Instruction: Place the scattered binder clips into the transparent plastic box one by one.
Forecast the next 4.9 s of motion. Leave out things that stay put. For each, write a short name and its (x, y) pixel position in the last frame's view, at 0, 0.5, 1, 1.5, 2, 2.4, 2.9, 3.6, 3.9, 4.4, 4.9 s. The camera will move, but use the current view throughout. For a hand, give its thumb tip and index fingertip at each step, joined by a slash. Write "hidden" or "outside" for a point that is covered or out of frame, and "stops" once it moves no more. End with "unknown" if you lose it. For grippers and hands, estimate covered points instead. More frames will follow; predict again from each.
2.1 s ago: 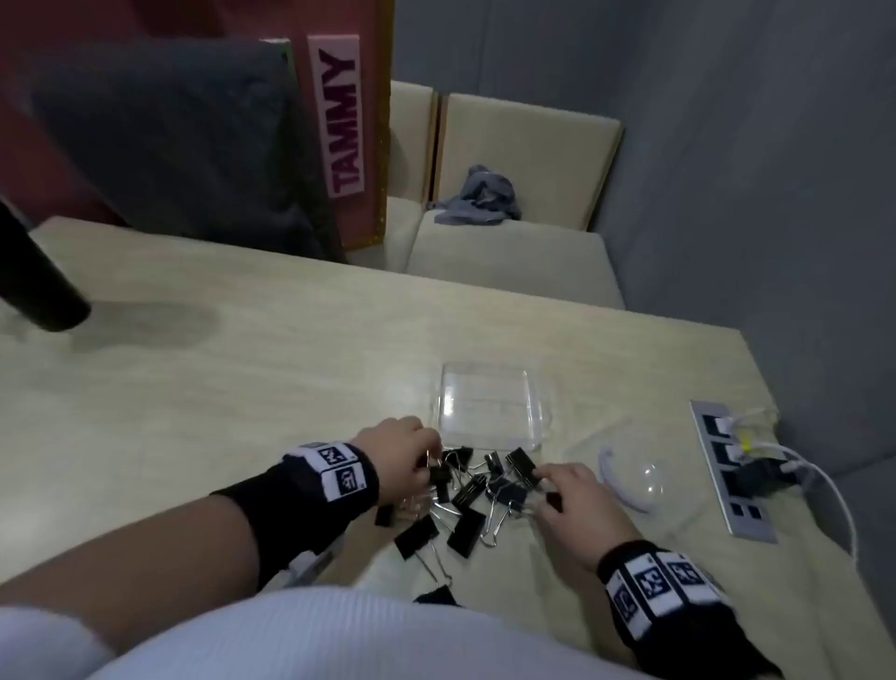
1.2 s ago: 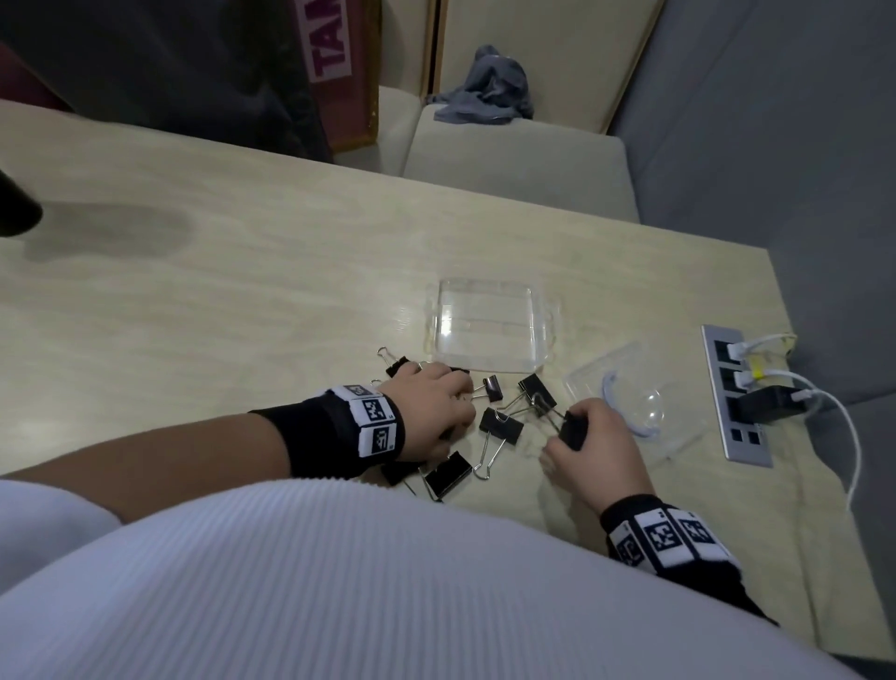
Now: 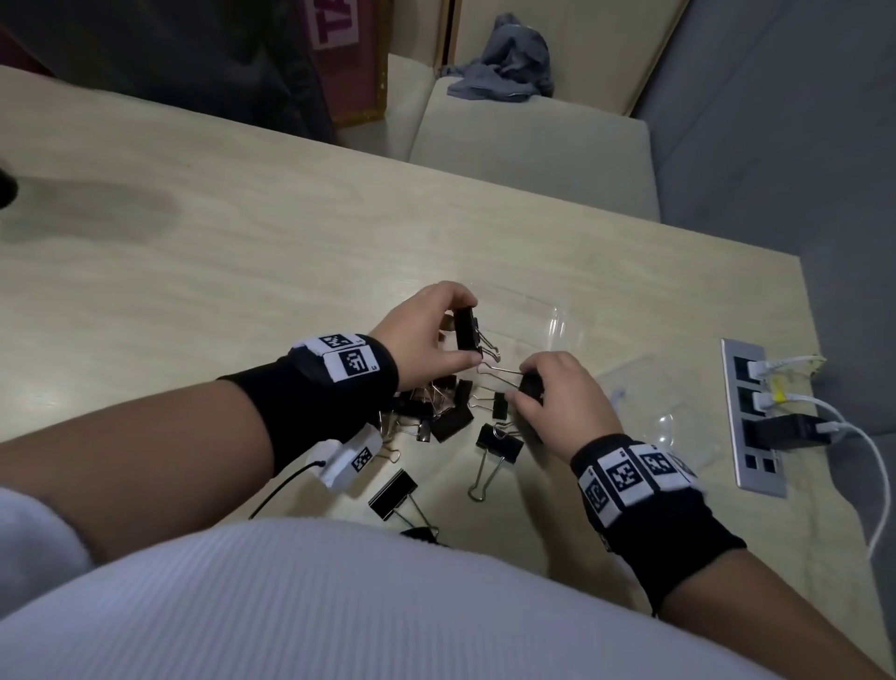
large black binder clip: (466, 329) (459, 362) (455, 351) stops
large black binder clip: (531, 384) (552, 384) (523, 369) stops
large black binder clip: (540, 439) (540, 439) (540, 439) (544, 456) (547, 460) (547, 458) (545, 452) (594, 437) (565, 377) (535, 359) (541, 361)
large black binder clip: (498, 443) (498, 443) (498, 443) (498, 443) (485, 463) (475, 478) (453, 474) (469, 359) (463, 355) (481, 362) (478, 359)
left hand: (481, 355)/(474, 299) (462, 373)/(462, 331) (453, 397)/(460, 369) (452, 458)/(478, 429) (477, 475)/(513, 448) (469, 464)/(485, 450) (463, 467)/(480, 451) (467, 366)/(470, 349) (452, 367)/(462, 352) (478, 382)/(471, 369) (431, 401)/(439, 390)
right hand: (508, 387)/(523, 365) (526, 384)/(540, 362) (548, 391)/(542, 375) (537, 465)/(540, 427) (533, 463)/(563, 445) (532, 462)/(562, 444) (531, 459)/(563, 443) (576, 437)/(603, 432) (552, 387)/(580, 372) (529, 366)/(528, 349) (520, 412)/(510, 407)

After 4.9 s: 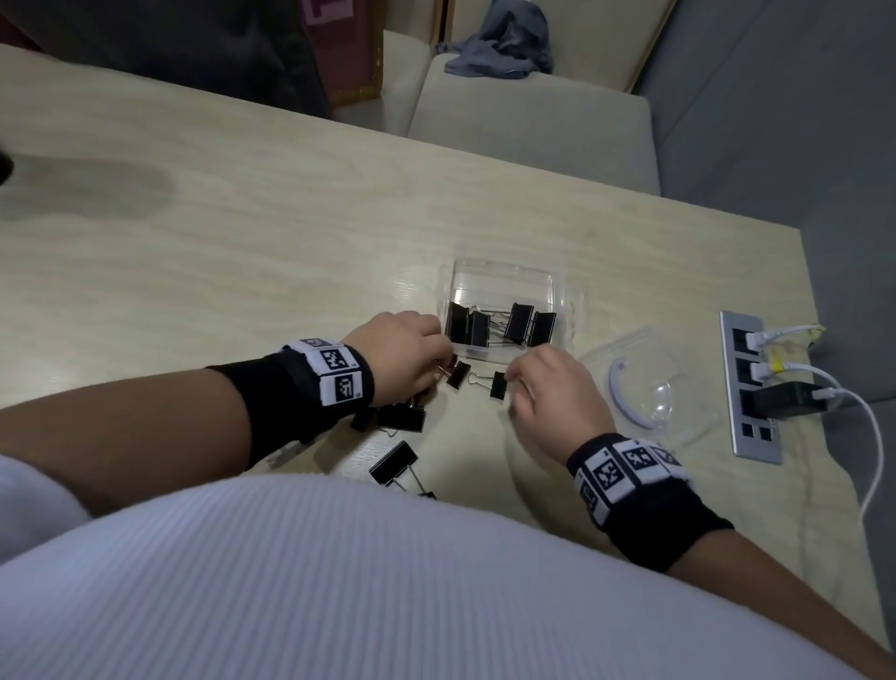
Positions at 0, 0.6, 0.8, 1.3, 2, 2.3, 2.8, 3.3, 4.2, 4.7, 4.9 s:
large black binder clip: (400, 418) (404, 402) (406, 393) (444, 356) (496, 331) (495, 330) (492, 365) stops
large black binder clip: (393, 463) (393, 463) (387, 466) (484, 424) (555, 341) (534, 334) (526, 365) stops
small black binder clip: (498, 386) (498, 386) (498, 386) (498, 386) (498, 386) (498, 386) (503, 389) (502, 410) (541, 274) (524, 319) (524, 319)
small black binder clip: hidden hidden hidden hidden hidden hidden (364, 391) (384, 397) (466, 288) (465, 318) (465, 318)
left hand: (431, 372)/(439, 361) (388, 418)/(420, 385) (391, 407)/(426, 378) (437, 366)/(456, 350) (455, 351)/(477, 333) (446, 357)/(481, 331) (388, 340)/(397, 328) (376, 409)/(384, 396) (473, 301)/(474, 281) (433, 342)/(448, 332) (416, 342)/(437, 334)
right hand: (519, 382)/(509, 377) (440, 454)/(421, 445) (422, 492)/(383, 478) (485, 439)/(480, 409) (542, 345)/(552, 326) (529, 345)/(530, 326) (511, 404)/(501, 386) (511, 412)/(506, 402) (534, 278)/(544, 263) (503, 358)/(517, 333) (502, 373)/(516, 345)

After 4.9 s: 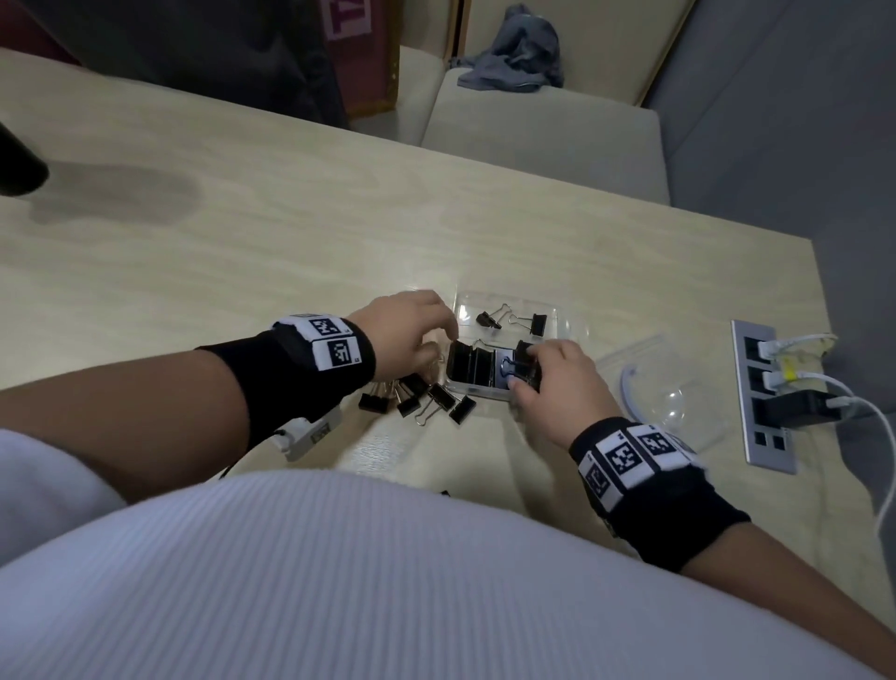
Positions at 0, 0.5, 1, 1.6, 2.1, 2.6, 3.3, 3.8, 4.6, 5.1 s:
small black binder clip: (462, 409) (458, 420) (491, 432) (525, 306) (535, 308) stops
small black binder clip: (441, 397) (451, 415) (459, 430) (443, 442) (469, 277) (501, 324) (501, 324) (501, 324) (501, 324) hidden
small black binder clip: (409, 340) (409, 340) (409, 340) (409, 340) (409, 340) (409, 340) (422, 331) (485, 296) stops
small black binder clip: (414, 383) (414, 383) (414, 383) (414, 383) (414, 383) (414, 383) (463, 413) (504, 300) (514, 298) (514, 298)
small black binder clip: (409, 405) (409, 405) (409, 405) (409, 405) (409, 405) (409, 405) (409, 405) (409, 405) (438, 416) (504, 337)
small black binder clip: hidden hidden (386, 366) (386, 366) (386, 366) (386, 366) (386, 366) (386, 366) (400, 369) (452, 301)
left hand: (431, 344)/(452, 337) (434, 411)/(456, 395) (443, 429)/(463, 412) (448, 439)/(460, 421) (469, 297)/(480, 257) (380, 375)/(399, 351) (420, 340)/(413, 329) (428, 301)/(441, 286) (393, 379)/(415, 354) (458, 317)/(457, 290)
right hand: (515, 376)/(529, 349) (471, 451)/(461, 415) (499, 448)/(498, 441) (513, 367)/(514, 347) (494, 430)/(486, 421) (429, 426)/(398, 380) (462, 427)/(449, 402) (501, 339)/(502, 312) (455, 441)/(429, 422) (496, 349)/(489, 342)

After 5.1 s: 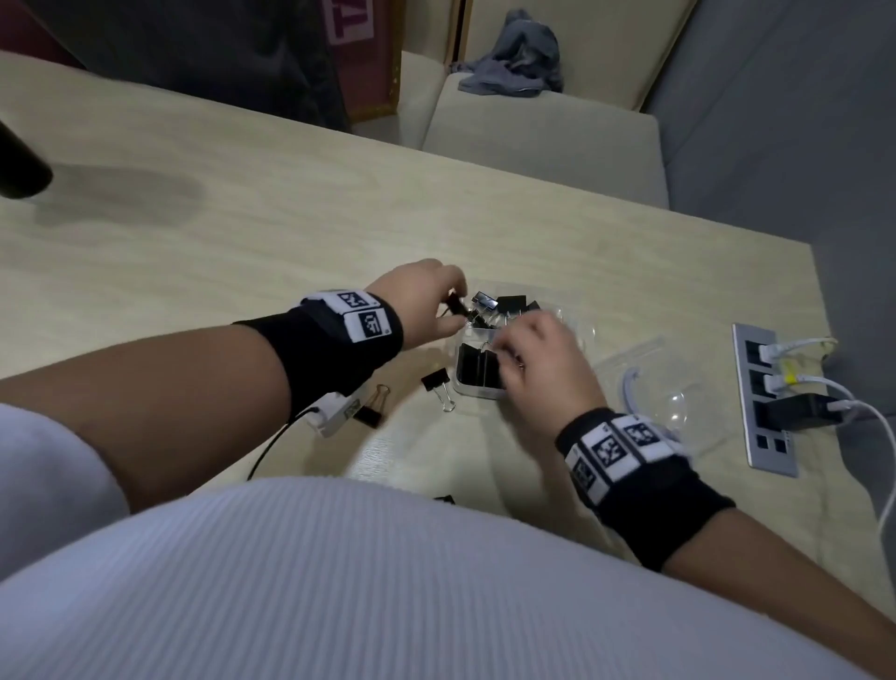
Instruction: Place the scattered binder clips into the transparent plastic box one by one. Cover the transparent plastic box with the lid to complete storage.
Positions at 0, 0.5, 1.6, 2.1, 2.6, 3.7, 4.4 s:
small black binder clip: (510, 341) (510, 316) (510, 316) (510, 316) (510, 316) hidden hidden
small black binder clip: (456, 304) (486, 320) hidden hidden hidden hidden hidden
small black binder clip: (435, 379) (433, 380) (536, 392) hidden hidden hidden hidden
small black binder clip: (367, 416) (367, 416) (424, 324) (494, 294) hidden hidden hidden
transparent lid with handle: (661, 400) (661, 400) (661, 400) (656, 402) (652, 403) (512, 326) (507, 337)
left hand: (463, 320)/(462, 294) (406, 390)/(391, 367) (428, 336)/(418, 321) (492, 322)/(494, 280) (450, 396)/(476, 344) (456, 328)/(447, 304) (457, 324)/(440, 315)
right hand: (501, 352)/(493, 345) (440, 417)/(422, 393) (514, 390)/(513, 382) (618, 367)/(624, 349) (595, 415)/(630, 405) (563, 353)/(578, 333) (569, 352)/(572, 350)

